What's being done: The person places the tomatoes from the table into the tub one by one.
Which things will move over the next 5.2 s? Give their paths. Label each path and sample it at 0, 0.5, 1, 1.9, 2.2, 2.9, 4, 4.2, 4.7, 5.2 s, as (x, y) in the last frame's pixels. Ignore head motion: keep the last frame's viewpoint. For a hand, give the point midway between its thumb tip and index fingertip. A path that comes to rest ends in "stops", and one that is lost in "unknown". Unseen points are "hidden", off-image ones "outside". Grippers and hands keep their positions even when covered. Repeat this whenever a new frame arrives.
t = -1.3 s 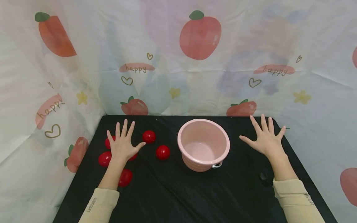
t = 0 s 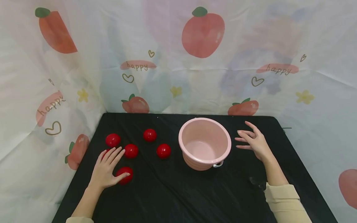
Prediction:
red tomato: (125, 175) (125, 175) (125, 175) (125, 175) (125, 175) (144, 150) (197, 128) (205, 132) (211, 140) (209, 144)
left hand: (134, 161) (136, 174) (135, 177) (133, 175) (134, 174) (153, 149) (204, 129) (212, 133) (218, 142) (215, 145)
right hand: (249, 126) (243, 129) (238, 132) (233, 136) stops

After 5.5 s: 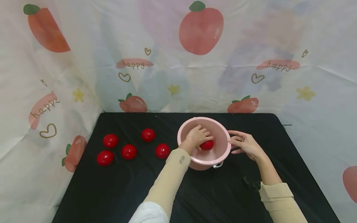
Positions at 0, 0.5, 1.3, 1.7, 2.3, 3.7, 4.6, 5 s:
red tomato: (162, 151) (162, 151) (162, 151) (162, 151) (162, 151) (162, 151) (163, 148) (167, 130)
left hand: (213, 144) (211, 144) (211, 144) (216, 144) (211, 134) (168, 150) (170, 146) (174, 130)

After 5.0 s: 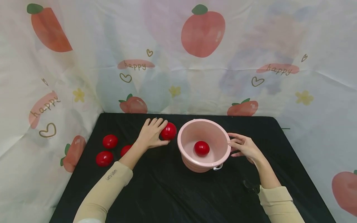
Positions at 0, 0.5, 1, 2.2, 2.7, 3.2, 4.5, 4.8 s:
red tomato: (168, 131) (190, 131) (207, 143) (210, 157) (208, 157) (200, 159) stops
left hand: (174, 131) (196, 131) (213, 143) (215, 156) (212, 155) (216, 153) (146, 139) (125, 147)

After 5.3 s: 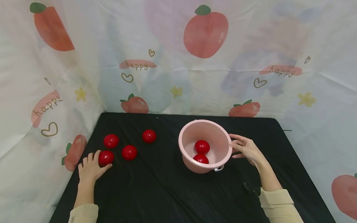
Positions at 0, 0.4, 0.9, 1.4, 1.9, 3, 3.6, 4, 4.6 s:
red tomato: (106, 158) (106, 158) (106, 158) (109, 146) (144, 131) (205, 139) (214, 149) (213, 152) (212, 152)
left hand: (113, 157) (112, 159) (113, 158) (116, 146) (149, 131) (211, 138) (218, 148) stops

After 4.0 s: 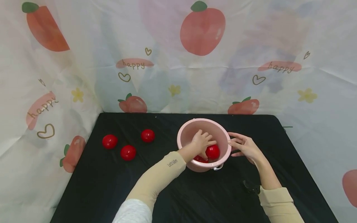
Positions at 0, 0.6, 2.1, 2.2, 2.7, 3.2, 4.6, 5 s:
red tomato: (128, 152) (128, 152) (128, 152) (128, 152) (128, 152) (128, 152) (183, 130) (196, 137)
left hand: (216, 150) (217, 148) (144, 143) (142, 145) (134, 152) (135, 152) (189, 128) (202, 136)

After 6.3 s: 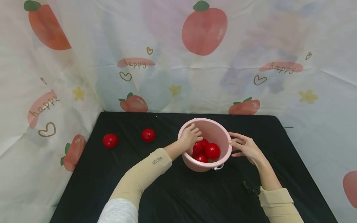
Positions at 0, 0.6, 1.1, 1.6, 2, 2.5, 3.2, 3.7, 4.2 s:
red tomato: (197, 147) (193, 150) (190, 147) stops
red tomato: (110, 141) (110, 141) (110, 141) (110, 141) (110, 141) (110, 141) (111, 140) (123, 130) (151, 116)
left hand: (202, 145) (203, 144) (192, 120) (148, 116) (126, 129) (117, 138) (118, 140) (131, 130) (158, 116)

